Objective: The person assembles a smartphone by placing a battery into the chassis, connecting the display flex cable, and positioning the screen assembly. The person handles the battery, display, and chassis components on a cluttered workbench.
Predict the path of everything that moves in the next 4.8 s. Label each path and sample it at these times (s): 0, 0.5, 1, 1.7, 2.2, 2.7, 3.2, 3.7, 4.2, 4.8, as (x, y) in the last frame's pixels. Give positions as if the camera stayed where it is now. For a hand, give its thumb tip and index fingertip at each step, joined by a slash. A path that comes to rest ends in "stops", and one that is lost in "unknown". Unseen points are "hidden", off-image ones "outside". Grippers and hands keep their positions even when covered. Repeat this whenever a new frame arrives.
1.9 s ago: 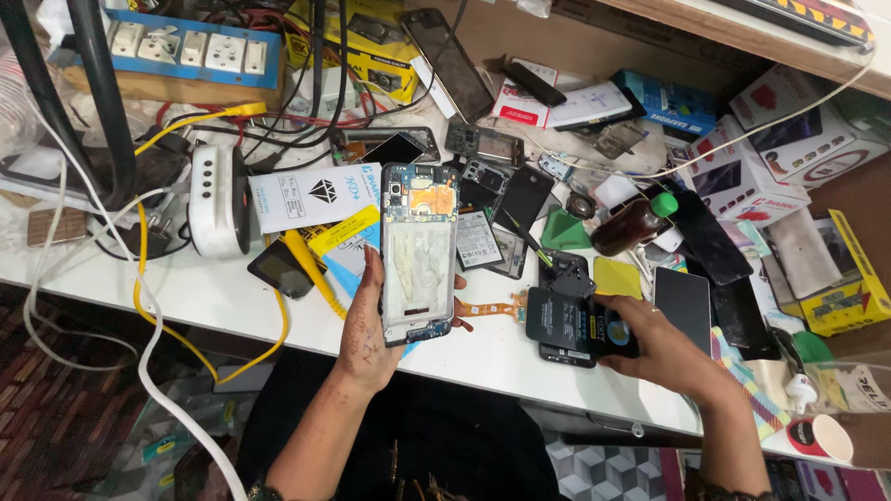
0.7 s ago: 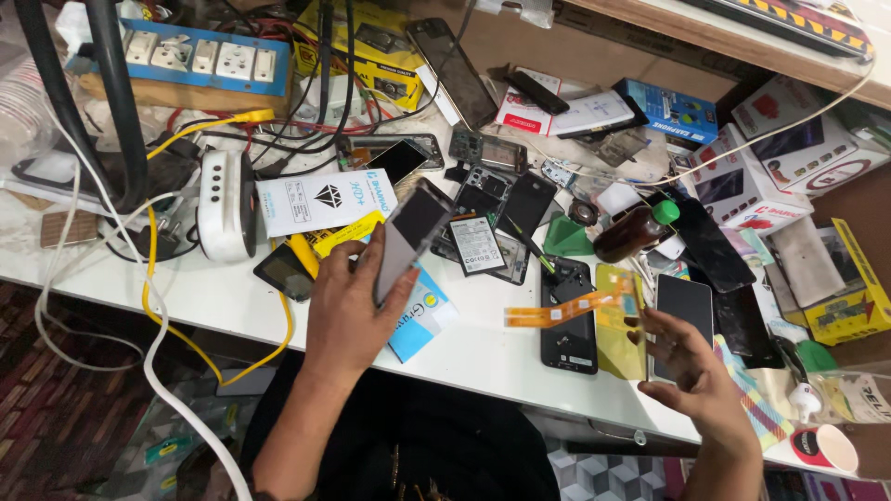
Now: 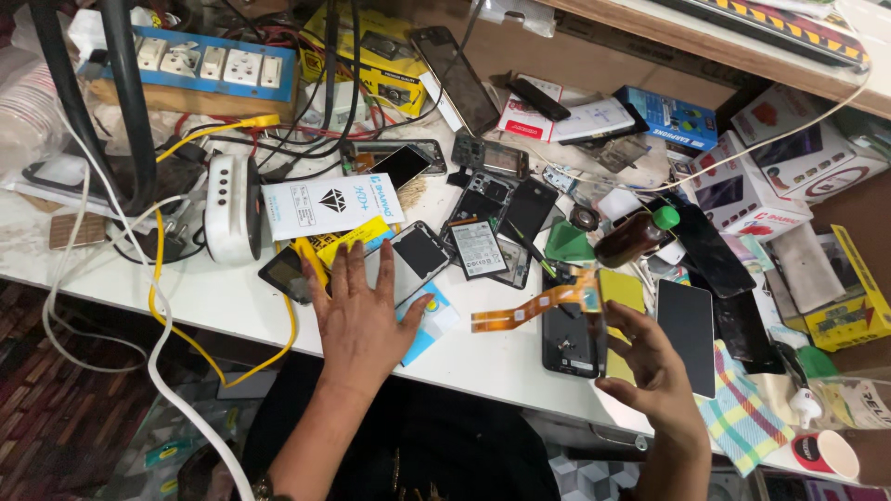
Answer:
Gravy display with orange flex cable: (599, 331) (560, 382) (512, 432) (466, 360) (479, 381) (487, 388) (488, 390) (492, 394) (492, 395) (483, 404)
left hand: (427, 295)/(381, 241) (430, 282)/(484, 318) (470, 467)/(503, 381) (428, 340)/(513, 320) (429, 397)/(510, 330) (452, 407)/(497, 360) (452, 418)/(500, 362) (450, 428)/(510, 361) (447, 427)/(511, 353) (423, 426)/(512, 365)
right hand: (594, 384)/(611, 306) (577, 431)/(577, 341) (560, 465)/(533, 361) (578, 365)/(579, 328) (534, 463)/(506, 362) (489, 491)/(467, 369) (514, 490)/(489, 367) (476, 462)/(478, 385) (477, 427)/(503, 364) (530, 421)/(529, 378)

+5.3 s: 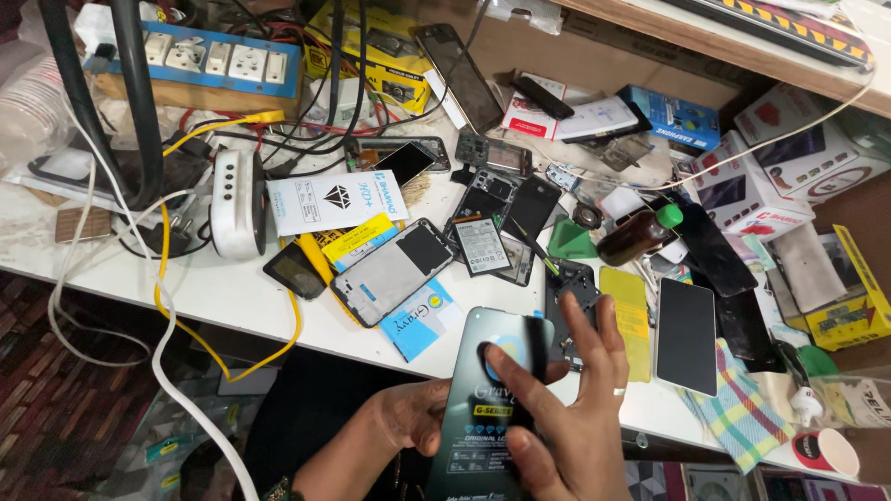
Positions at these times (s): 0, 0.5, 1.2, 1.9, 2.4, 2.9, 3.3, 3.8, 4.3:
Gravy display with orange flex cable: (490, 413) (484, 410) (479, 428) (486, 459) (492, 461) (494, 452) (493, 448) (521, 396) (538, 356)
left hand: (424, 440)/(511, 396) (415, 444)/(554, 378) (423, 466)/(556, 402) (411, 468)/(450, 404) (418, 464)/(446, 409) (423, 463)/(446, 420) (427, 465)/(449, 429) (486, 423)/(557, 345) (544, 413)/(544, 318)
right hand: (517, 423)/(496, 351) (628, 402)/(620, 347) (593, 406)/(579, 365) (597, 453)/(580, 409) (602, 436)/(609, 385) (553, 393)/(581, 344) (571, 380)/(592, 345) (643, 354)/(651, 331) (552, 433)/(576, 342)

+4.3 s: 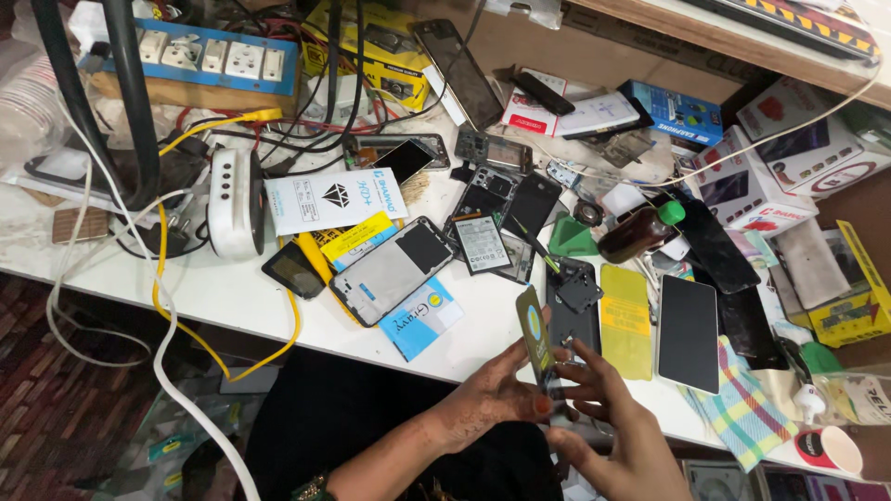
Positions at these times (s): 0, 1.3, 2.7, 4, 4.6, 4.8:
Gravy display with orange flex cable: (537, 355) (548, 359) (493, 350) (511, 370) (503, 380) (495, 377)
cracked black phone screen: (718, 248) (718, 248) (727, 254) (734, 287) (654, 347) (643, 350)
left hand: (544, 412)/(543, 317) (506, 363)/(513, 340) (444, 322)/(515, 328) (460, 334)/(540, 349) (439, 346)/(531, 351) (432, 346)/(522, 354)
right hand: (552, 432)/(576, 341) (565, 391)/(541, 347) (742, 259)/(775, 250) (729, 310)/(745, 300) (649, 371)/(662, 345) (643, 372)/(656, 351)

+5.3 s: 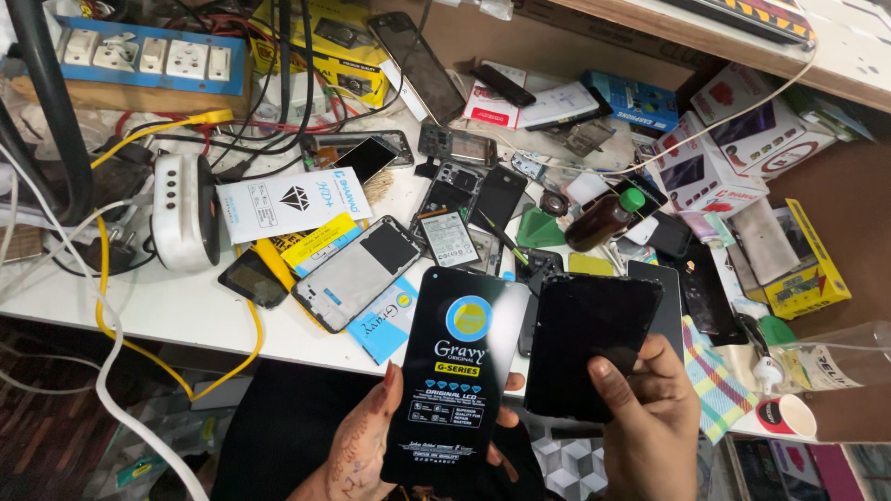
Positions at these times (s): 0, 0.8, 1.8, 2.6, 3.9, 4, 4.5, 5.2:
Gravy display with orange flex cable: (455, 377) (455, 379) (455, 378) (454, 378) (452, 368) (452, 368) (442, 359) (435, 353)
cracked black phone screen: (592, 347) (583, 349) (567, 347) (555, 346) (601, 335) (611, 336) (671, 329) (805, 312)
left hand: (386, 353)/(483, 352) (387, 362)/(486, 356) (387, 360)/(486, 354) (384, 357)/(481, 351) (389, 349)/(477, 344) (388, 351)/(475, 343) (377, 345)/(467, 333) (371, 341)/(461, 334)
right hand: (599, 363)/(614, 351) (593, 364)/(616, 353) (578, 361)/(589, 349) (573, 360)/(577, 343) (615, 354)/(636, 337) (624, 356)/(640, 338) (689, 341)/(709, 337) (817, 337)/(826, 330)

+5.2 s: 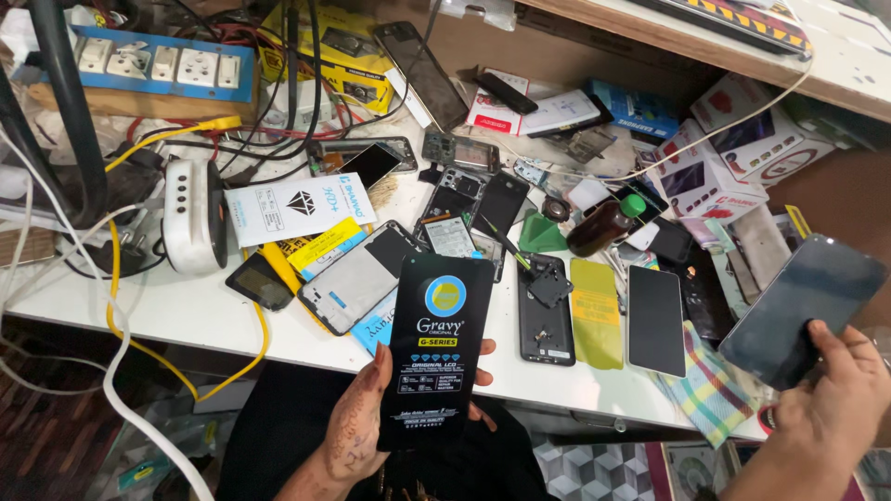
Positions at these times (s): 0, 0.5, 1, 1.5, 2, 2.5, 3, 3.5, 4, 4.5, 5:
Gravy display with orange flex cable: (436, 352) (432, 351) (428, 352) (427, 355) (431, 353) (436, 351) (435, 354) (442, 350) (457, 333) (446, 318) (442, 314)
cracked black phone screen: (803, 312) (787, 289) (775, 274) (742, 239) (704, 194) (652, 202) (670, 216) (728, 281) (726, 293) hidden hidden
left hand: (373, 340)/(461, 334) (371, 340)/(458, 329) (368, 337)/(456, 331) (366, 338)/(450, 325) (371, 337)/(454, 332) (377, 337)/(464, 337) (378, 335)/(464, 336) (384, 331)/(466, 332) (401, 318)/(488, 321) (393, 308)/(471, 299) (387, 306)/(463, 305)
right hand: (815, 336)/(825, 329) (805, 304)/(823, 294) (796, 288)/(811, 288) (763, 231)/(764, 233) (724, 186)/(730, 184) (648, 225)/(649, 209) (683, 225)/(689, 219) (752, 317)/(759, 310) (652, 312)/(665, 300) (504, 351)/(520, 321) (478, 344)/(493, 300)

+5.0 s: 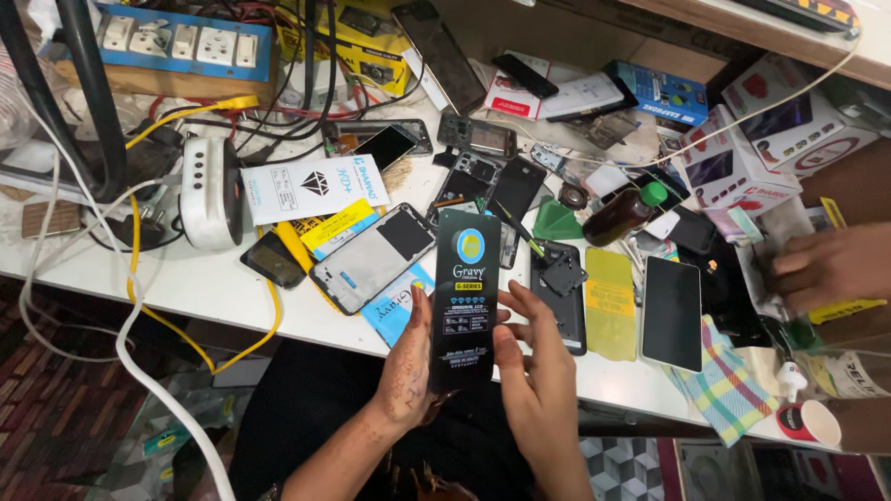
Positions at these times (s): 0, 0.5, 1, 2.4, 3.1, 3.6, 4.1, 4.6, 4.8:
phone chassis frame: (373, 259) (373, 259) (373, 259) (392, 272) (381, 247) (460, 318) (437, 299) (428, 294) (427, 295)
Gravy display with orange flex cable: (464, 301) (485, 323) (557, 306) (657, 318) (663, 317) (688, 330) (735, 337) (717, 331) (712, 331)
left hand: (408, 290)/(484, 293) (475, 305)/(494, 272) (410, 252)/(383, 209) (395, 258)/(373, 228) (350, 225)/(389, 217) (416, 270)/(482, 261) (384, 260)/(445, 242) (379, 271)/(419, 226) (379, 275)/(416, 227)
right hand: (500, 331)/(516, 288) (479, 353)/(506, 285) (589, 331)/(548, 283) (658, 350)/(656, 296) (668, 350)/(659, 291) (707, 367)/(684, 301) (745, 376)/(737, 312) (720, 368)/(708, 306) (712, 368)/(700, 306)

